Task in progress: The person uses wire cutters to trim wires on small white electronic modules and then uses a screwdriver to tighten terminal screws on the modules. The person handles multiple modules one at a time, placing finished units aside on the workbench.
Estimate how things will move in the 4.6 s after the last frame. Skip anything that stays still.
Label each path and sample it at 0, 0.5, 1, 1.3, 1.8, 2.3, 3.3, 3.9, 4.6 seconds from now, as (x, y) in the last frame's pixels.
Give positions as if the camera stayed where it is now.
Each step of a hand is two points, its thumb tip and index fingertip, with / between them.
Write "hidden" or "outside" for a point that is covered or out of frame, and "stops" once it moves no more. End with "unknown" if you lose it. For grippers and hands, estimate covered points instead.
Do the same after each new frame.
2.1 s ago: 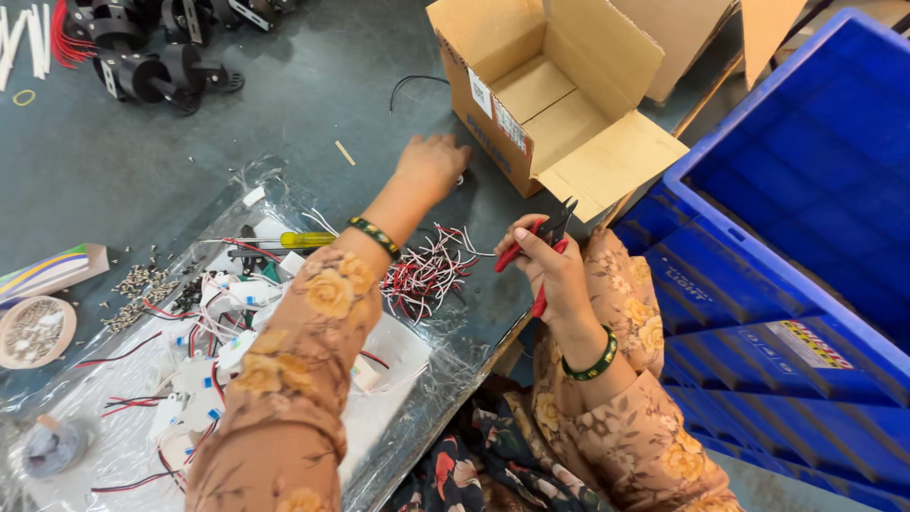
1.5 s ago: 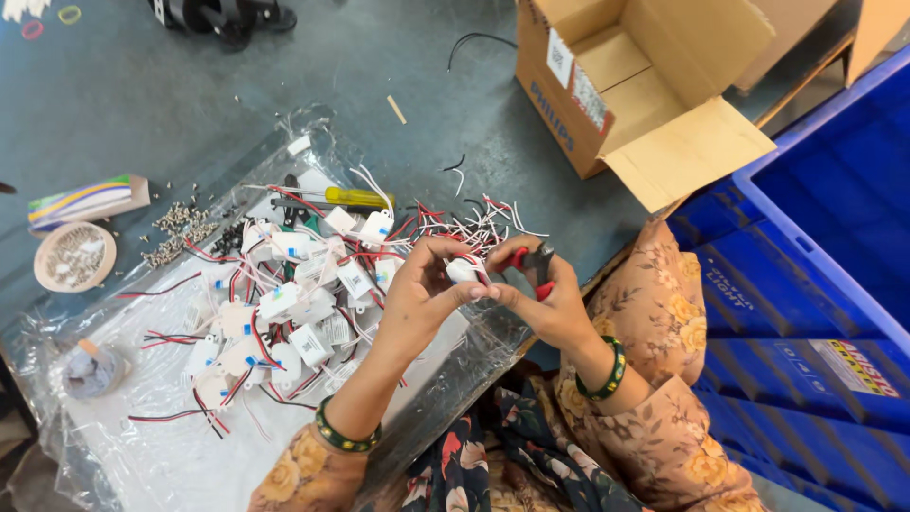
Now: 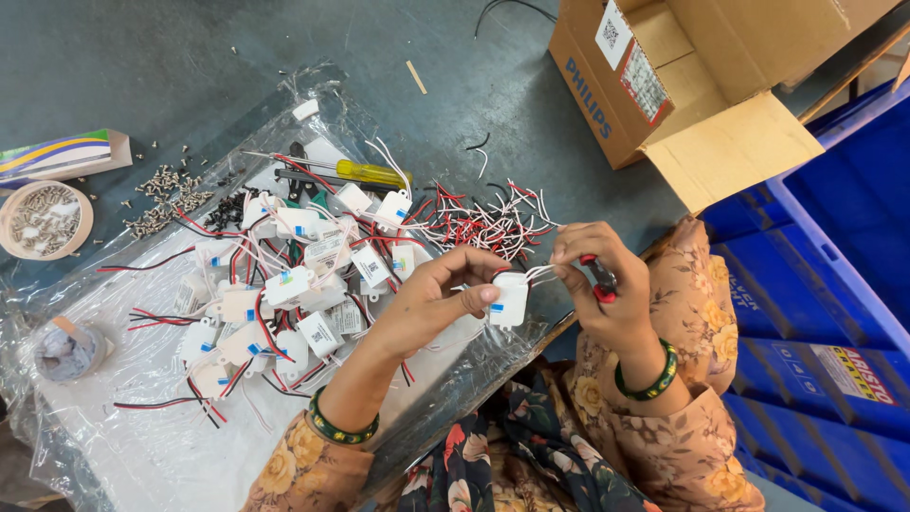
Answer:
red-handled wire cutters: (600, 276) (596, 284) (749, 255) (732, 258) (691, 277) (595, 294) (613, 268) (543, 292) (529, 287)
small white wired module: (508, 299) (519, 315) (596, 263) (578, 262) (550, 308) (477, 357) (497, 378) (475, 355) (464, 350)
left hand: (494, 293)/(505, 270) (501, 304)/(510, 293) (479, 318)/(482, 319) (440, 302)/(432, 329) (438, 300)/(444, 273) (508, 306)/(523, 329) (515, 309)/(537, 310) (503, 292)/(516, 286) (496, 293)/(503, 281)
right hand: (550, 265)/(562, 256) (544, 277)/(555, 269) (673, 232)/(711, 239) (657, 239)/(694, 241) (607, 270)/(640, 269) (538, 298)/(545, 287) (562, 263)/(563, 255) (523, 302)/(519, 277) (511, 299)/(514, 282)

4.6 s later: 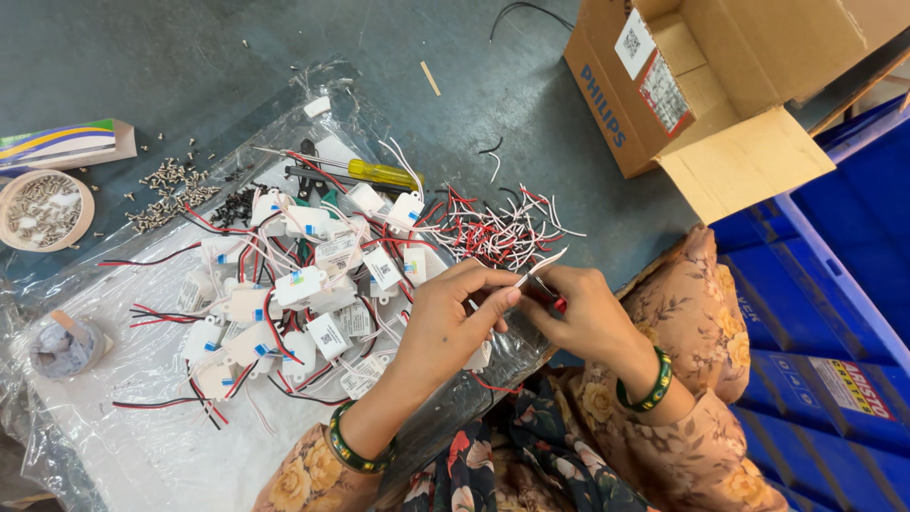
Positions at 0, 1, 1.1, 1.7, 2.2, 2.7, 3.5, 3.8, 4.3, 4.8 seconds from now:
red-handled wire cutters: (542, 292) (576, 275) (578, 274) (623, 306) (613, 272) (603, 279) (559, 286) (554, 286) (544, 284) (548, 250)
small white wired module: (479, 354) (427, 246) (427, 245) (566, 332) (535, 371) (504, 382) (491, 348) (489, 347) (484, 346) (497, 323)
left hand: (513, 297)/(520, 285) (336, 204)/(337, 200) (328, 204)/(329, 199) (481, 389)/(495, 358) (539, 307)/(566, 304) (539, 314)/(555, 315) (520, 291)/(531, 283) (520, 290)/(529, 285) (516, 287)/(522, 287) (484, 247)/(495, 247)
right hand: (524, 303)/(526, 286) (546, 269)/(541, 283) (546, 265)/(544, 279) (583, 325)/(590, 325) (571, 279)/(576, 276) (559, 289)/(572, 284) (535, 301)/(529, 276) (532, 303)/(527, 277) (525, 296)/(529, 284) (526, 270)/(539, 268)

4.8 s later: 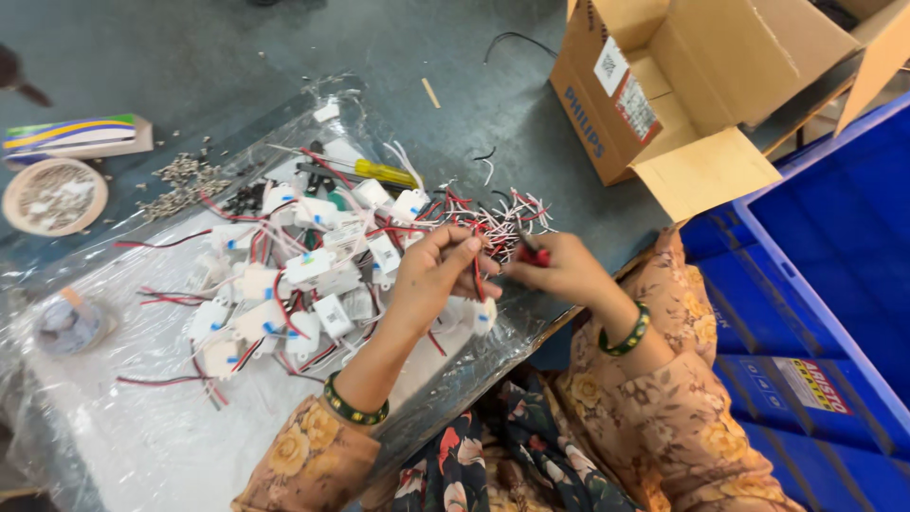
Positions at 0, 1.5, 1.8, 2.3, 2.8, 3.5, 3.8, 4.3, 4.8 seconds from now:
red-handled wire cutters: (530, 252) (585, 258) (580, 273) (646, 284) (708, 357) (660, 292) (617, 266) (537, 136) (498, 135)
small white wired module: (483, 316) hidden hidden (279, 427) stops
left hand: (472, 243)/(481, 245) (339, 417)/(331, 404) (343, 428)/(308, 408) (339, 457)/(284, 444) (327, 435)/(270, 421) (332, 433)/(276, 409) (326, 443)/(274, 423) (324, 450)/(276, 427) (317, 433)/(261, 408)
right hand: (510, 270)/(522, 269) (567, 262)/(584, 265) (551, 266)/(575, 271) (628, 282)/(642, 251) (744, 340)/(698, 339) (690, 295)/(665, 286) (648, 258)/(629, 257) (554, 122)/(542, 124) (561, 230)/(557, 211)

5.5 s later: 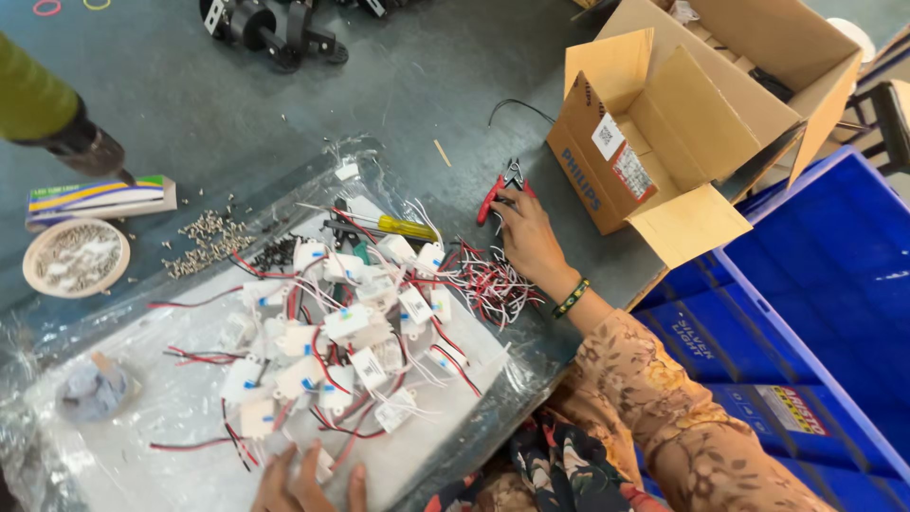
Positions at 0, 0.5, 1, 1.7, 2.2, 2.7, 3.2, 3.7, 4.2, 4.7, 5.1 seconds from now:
red-handled wire cutters: (506, 186) (506, 186) (506, 186) (506, 186) (506, 186) (506, 186) (506, 186) (506, 186) (529, 183) (523, 191) (517, 171)
bunch of red and white wire offcuts: (491, 283) (494, 273) (478, 291) (501, 275) (506, 282) (513, 274) (503, 265) (500, 258) (455, 208) (392, 152) (396, 154)
left hand: (356, 463)/(311, 448) (369, 457)/(331, 437) (340, 459)/(295, 437) (337, 474)/(287, 453) (325, 479)/(268, 460) (474, 258)/(482, 241) (446, 286)/(439, 282) (443, 265)/(451, 235) (438, 269)/(445, 253) (430, 269)/(436, 255) (435, 270)/(436, 251)
right hand: (505, 226)/(492, 205) (515, 236)/(499, 226) (458, 275)/(452, 260) (462, 309)/(455, 295) (530, 310)/(537, 248) (512, 320)/(533, 250) (502, 304)/(523, 248) (494, 293)/(517, 244) (450, 236)/(474, 205) (394, 180)/(418, 157) (485, 177)/(474, 161)

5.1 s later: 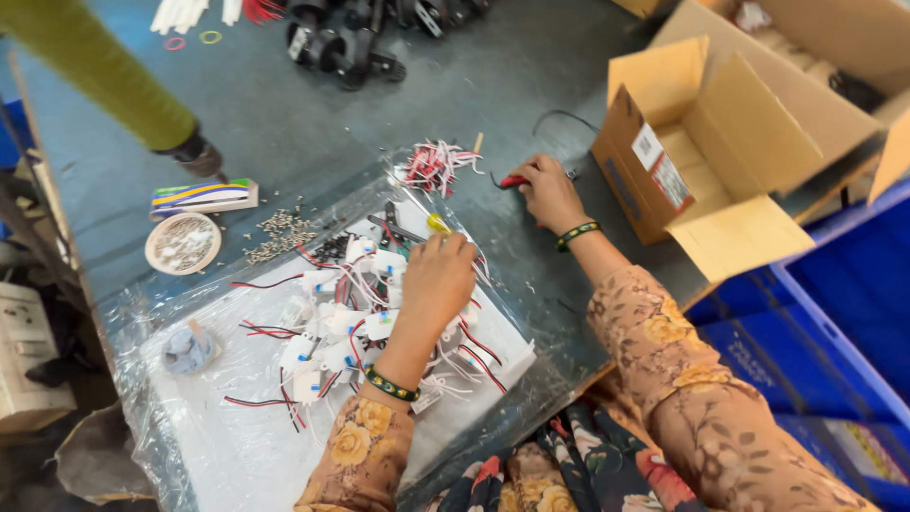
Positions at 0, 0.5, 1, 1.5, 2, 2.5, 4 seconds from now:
red-handled wire cutters: (546, 181) (576, 206) stops
right hand: (521, 188)/(511, 174) (490, 292)/(486, 276) (496, 247)/(490, 240) (483, 166)/(474, 166) (498, 179)/(481, 170) (561, 322)/(558, 312) (487, 239)/(489, 230)

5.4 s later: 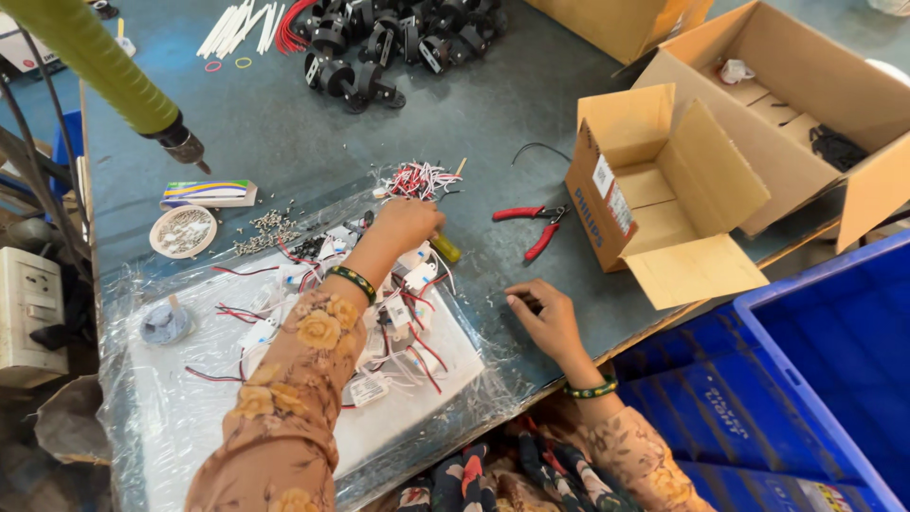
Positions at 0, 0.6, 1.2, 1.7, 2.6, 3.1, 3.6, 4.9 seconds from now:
yellow-handled screwdriver: (441, 245) (440, 237) (449, 207) (449, 193) (424, 194) stops
thin black pen-like tool: (396, 255) (396, 255) (396, 255) (396, 255) (396, 255) (396, 255) (396, 255) (513, 394)
left hand: (434, 237)/(437, 228) (417, 228)/(429, 218) (436, 221)/(431, 199) (446, 205)/(432, 189) (437, 167)/(427, 156) (322, 306)/(334, 279) (228, 374)/(231, 353) (467, 399)/(463, 392)
right hand: (511, 299)/(510, 292) (510, 294)/(510, 289) (508, 294)/(507, 289) (507, 296)/(506, 292) (512, 289)/(511, 286) (507, 296)/(507, 291) (501, 303)/(501, 298) (508, 363)/(492, 369)

